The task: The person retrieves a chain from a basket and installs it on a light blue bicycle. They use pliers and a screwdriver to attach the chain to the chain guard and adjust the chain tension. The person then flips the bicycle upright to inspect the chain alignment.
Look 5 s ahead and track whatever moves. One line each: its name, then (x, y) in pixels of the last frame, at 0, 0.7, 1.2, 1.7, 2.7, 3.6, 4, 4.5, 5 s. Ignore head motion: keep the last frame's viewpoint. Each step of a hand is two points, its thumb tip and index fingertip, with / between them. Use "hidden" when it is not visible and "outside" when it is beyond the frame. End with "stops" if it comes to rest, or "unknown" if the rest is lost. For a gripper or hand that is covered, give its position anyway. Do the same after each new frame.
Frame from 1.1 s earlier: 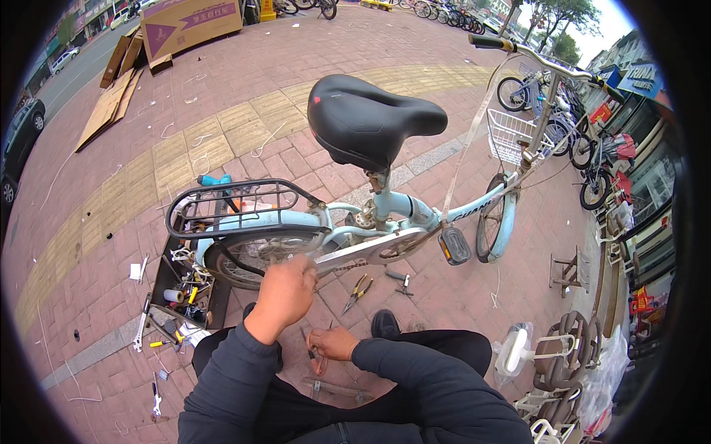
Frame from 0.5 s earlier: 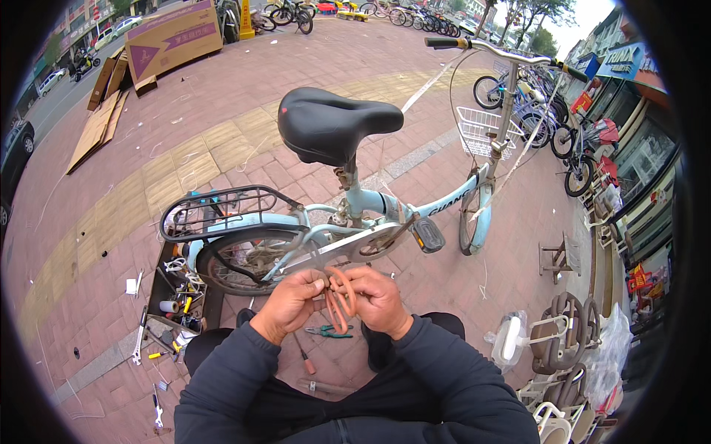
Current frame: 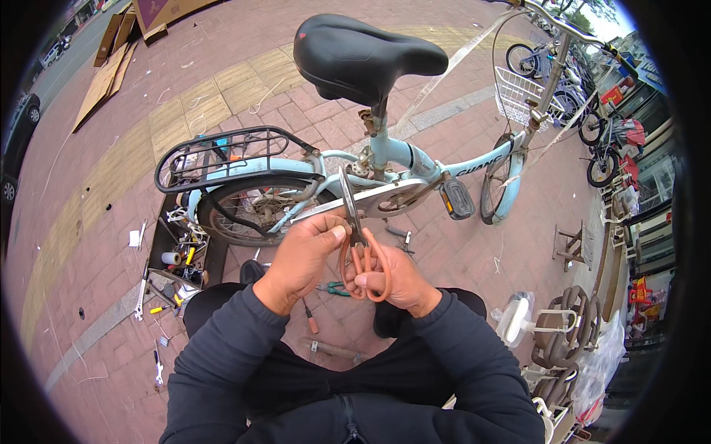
light blue bicycle: (402, 161) (402, 161) (402, 161) (402, 161) (402, 161) (402, 161) (416, 163) (366, 143) (340, 97)
orange-handled scissors: (359, 242) (369, 255) (364, 261) (357, 292) stops
short thin wire: hidden (345, 242) (341, 249) (345, 244) (465, 340) (431, 260) (402, 251) (378, 226) (375, 204)
left hand: (341, 224)/(348, 224) (337, 234)/(341, 240) (330, 245)/(334, 250) (337, 235)/(340, 238) (464, 328)/(467, 317) (431, 244)/(429, 241) (403, 196)/(401, 186) (356, 131)/(359, 111) (340, 86)/(315, 69)
right hand: (359, 279)/(352, 263) (362, 282)/(367, 263) (357, 285)/(373, 278) (355, 256)/(339, 251) (476, 349)/(450, 357) (434, 276)/(423, 279) (406, 245)/(401, 249) (383, 231)/(378, 230) (379, 211)/(372, 211)

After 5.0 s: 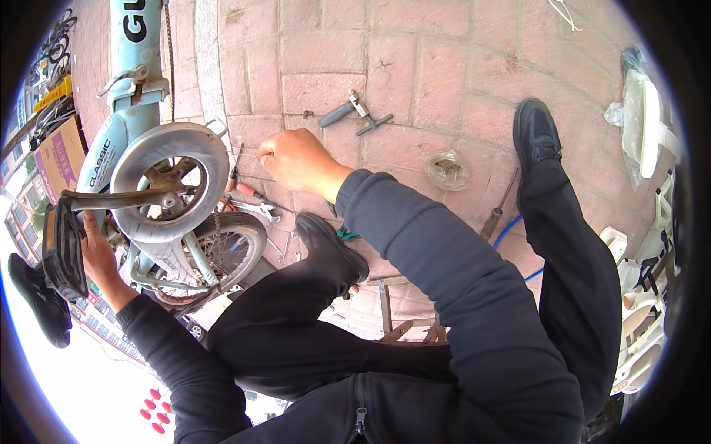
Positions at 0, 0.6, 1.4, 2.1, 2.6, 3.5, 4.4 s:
light blue bicycle: (117, 144) (117, 148) (92, 156) (120, 145) (145, 180) (141, 220) (174, 217)
short thin wire: (252, 157) (243, 162) (236, 170) (243, 157) hidden hidden hidden
left hand: (88, 211)/(84, 217) (86, 214)/(80, 203) (70, 208)/(63, 204) (95, 203)/(83, 201) (131, 224)/(101, 221) (157, 252)/(119, 244) (216, 273)/(189, 240)
right hand: (265, 160)/(265, 159) (258, 163)/(256, 162) (250, 175)/(245, 176) (256, 159)/(254, 154) (288, 152)/(281, 146) (325, 165)/(317, 157) (335, 171)/(322, 141)

